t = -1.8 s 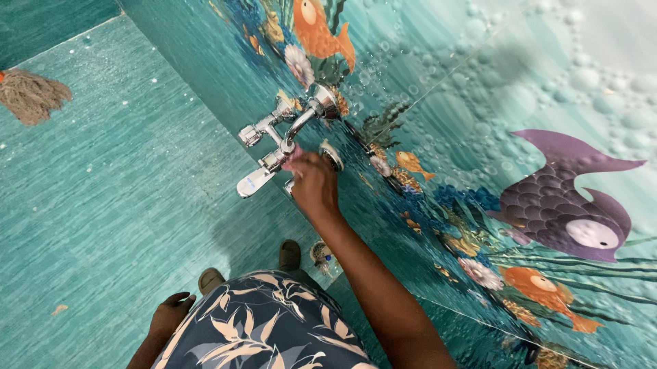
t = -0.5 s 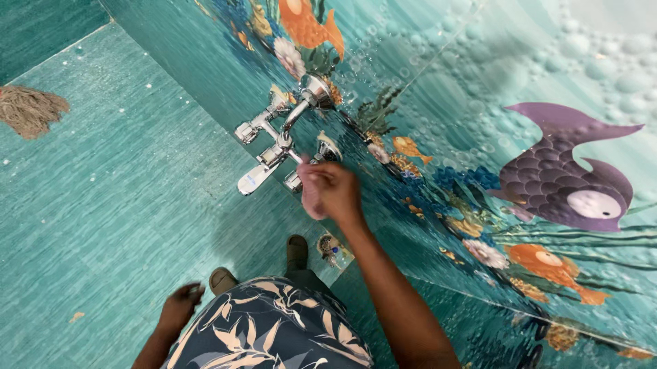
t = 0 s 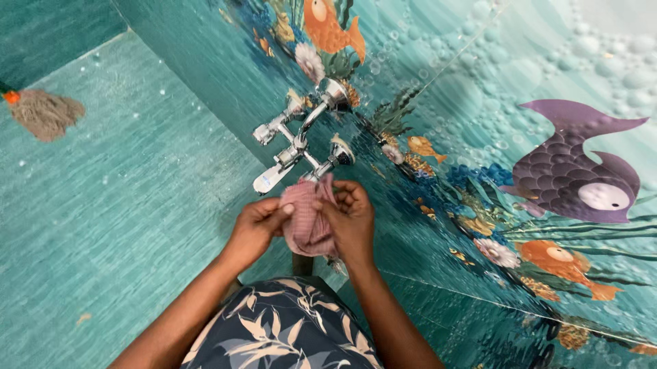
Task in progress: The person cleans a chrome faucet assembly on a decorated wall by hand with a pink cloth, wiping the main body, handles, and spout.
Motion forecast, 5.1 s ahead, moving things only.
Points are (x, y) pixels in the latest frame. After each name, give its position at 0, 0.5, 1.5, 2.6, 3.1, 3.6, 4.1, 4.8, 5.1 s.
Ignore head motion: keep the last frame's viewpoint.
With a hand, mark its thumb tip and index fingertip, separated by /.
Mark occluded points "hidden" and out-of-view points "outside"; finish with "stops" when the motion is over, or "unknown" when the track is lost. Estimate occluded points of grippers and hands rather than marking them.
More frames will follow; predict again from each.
pink cloth: (308, 217) (282, 201) (302, 171) (312, 156) (335, 167) (318, 167) (311, 169) (327, 155) (299, 163)
left hand: (290, 208)/(301, 207) (236, 186)/(253, 176) (233, 232)/(242, 233) (199, 221)/(210, 226) (209, 197)/(219, 204) (290, 131)/(290, 89) (295, 130)/(290, 110) (298, 116)/(296, 102) (300, 117)/(298, 102)
right hand: (318, 203)/(331, 188) (328, 224)/(355, 190) (286, 193)/(305, 168) (304, 168)/(325, 157) (322, 170)/(331, 160) (316, 170)/(316, 161) (330, 171)/(325, 162) (334, 157)/(332, 151) (325, 168)/(321, 157)

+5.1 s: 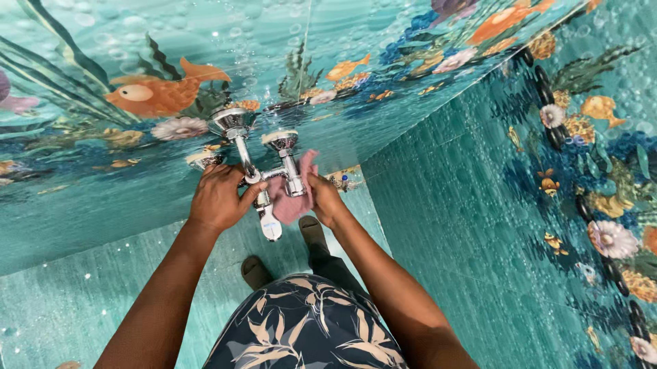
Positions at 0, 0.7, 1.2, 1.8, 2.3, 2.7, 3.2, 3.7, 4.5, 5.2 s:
pink cloth: (293, 197) (275, 179) (276, 150) (297, 177) (283, 203) (428, 249) (320, 230) (286, 164) (289, 189) (301, 179)
left hand: (266, 185)/(246, 178) (256, 187)/(243, 180) (259, 187)/(243, 180) (259, 184)/(243, 168) (254, 187)/(241, 179) (253, 181)/(237, 174) (250, 192)/(238, 165) (245, 191)/(238, 167) stops
right hand: (308, 174)/(295, 173) (288, 190)/(286, 173) (280, 167)/(284, 161) (294, 192)/(299, 182) (307, 190)/(304, 194) (395, 220)/(409, 203) (350, 252)/(349, 238) (282, 179)/(298, 165) (286, 194)/(287, 183) (276, 193)/(295, 185)

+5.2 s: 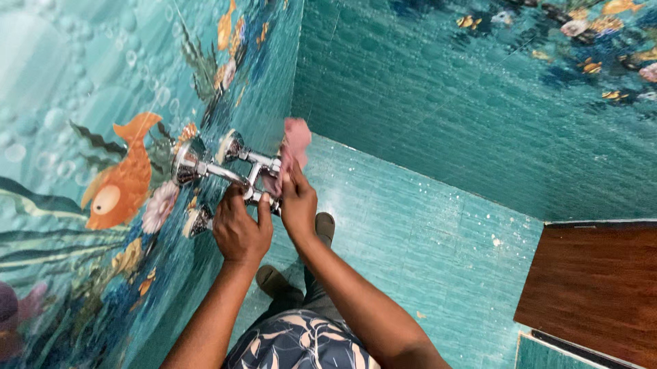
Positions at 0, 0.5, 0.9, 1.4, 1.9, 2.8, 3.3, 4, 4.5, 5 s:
pink cloth: (293, 149) (253, 149) (256, 145) (252, 150) (255, 150) (243, 155) (232, 150) (236, 160) (255, 172) (265, 170)
left hand: (266, 195)/(241, 185) (266, 194)/(240, 185) (266, 192)/(238, 181) (260, 193)/(234, 178) (261, 193)/(233, 180) (258, 193)/(231, 177) (250, 198)/(231, 178) (245, 203)/(215, 173) (250, 199)/(220, 172) (253, 196)/(227, 172)
right hand: (286, 175)/(293, 159) (265, 167)/(264, 150) (273, 147)/(272, 147) (269, 179)/(271, 146) (266, 176)/(273, 146) (266, 172)/(247, 147) (259, 164)/(240, 151) (255, 171)/(236, 159) (267, 183)/(258, 185) (270, 178)/(262, 192)

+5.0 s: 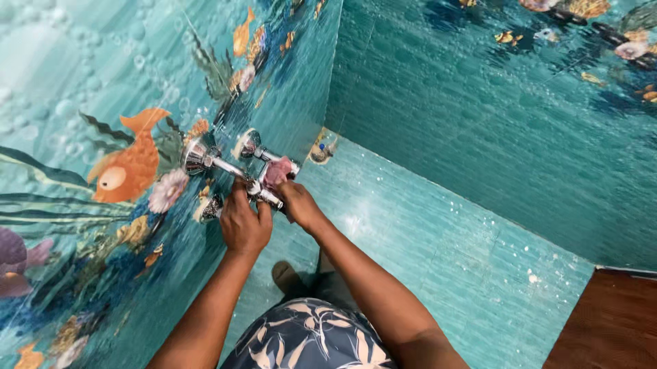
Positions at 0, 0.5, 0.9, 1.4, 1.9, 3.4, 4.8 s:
pink cloth: (277, 172) (272, 176) (275, 177) (277, 188) (284, 196) (322, 169) (242, 161)
right hand: (280, 181)/(273, 193) (278, 185)/(278, 199) (281, 186)/(281, 202) (283, 183)/(271, 185) (293, 195)/(277, 194) (328, 168)/(333, 145) (256, 164)/(247, 155)

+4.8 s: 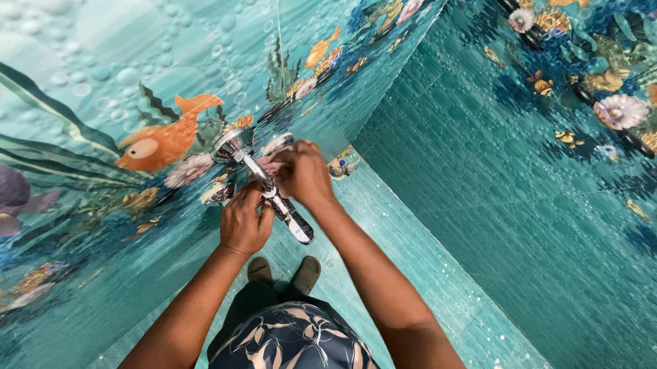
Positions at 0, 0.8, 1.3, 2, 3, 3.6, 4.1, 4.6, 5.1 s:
pink cloth: (271, 164) (279, 158) (286, 163) (304, 168) (294, 172) (296, 184) (297, 176) (361, 169) (309, 176)
right hand: (283, 171)/(278, 160) (289, 170)/(288, 156) (303, 169)/(305, 154) (311, 172)/(310, 169) (307, 180)/(313, 161) (311, 198)/(307, 183) (295, 196)/(293, 182) (371, 174)/(373, 162) (321, 171)/(319, 169)

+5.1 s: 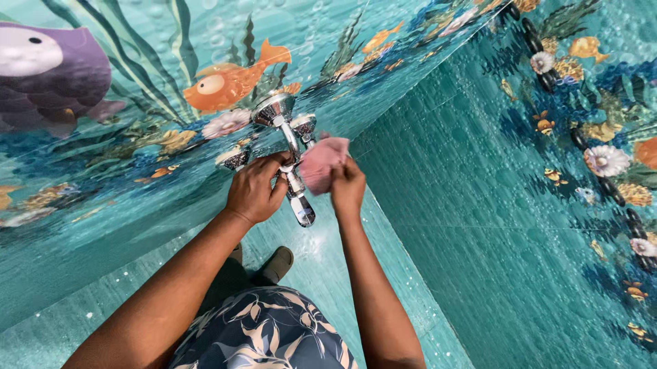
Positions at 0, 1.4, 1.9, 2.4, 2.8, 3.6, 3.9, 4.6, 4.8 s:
pink cloth: (321, 164) (361, 194) (343, 216) (365, 246) (334, 258) (293, 266) (291, 274) (294, 267) (294, 287)
left hand: (283, 176)/(287, 155) (283, 174)/(285, 159) (283, 175)/(284, 158) (274, 207)/(271, 173) (319, 250)/(315, 251) (273, 243)/(284, 238) (271, 251)/(273, 243) (258, 241)/(276, 239) (266, 273)/(295, 272)
right hand: (335, 162)/(333, 160) (375, 188)/(365, 180) (343, 222)/(347, 204) (400, 268)/(385, 247) (364, 268)/(359, 243) (322, 279)/(320, 269) (318, 282)/(321, 278) (309, 291)/(328, 279) (288, 316)/(363, 285)

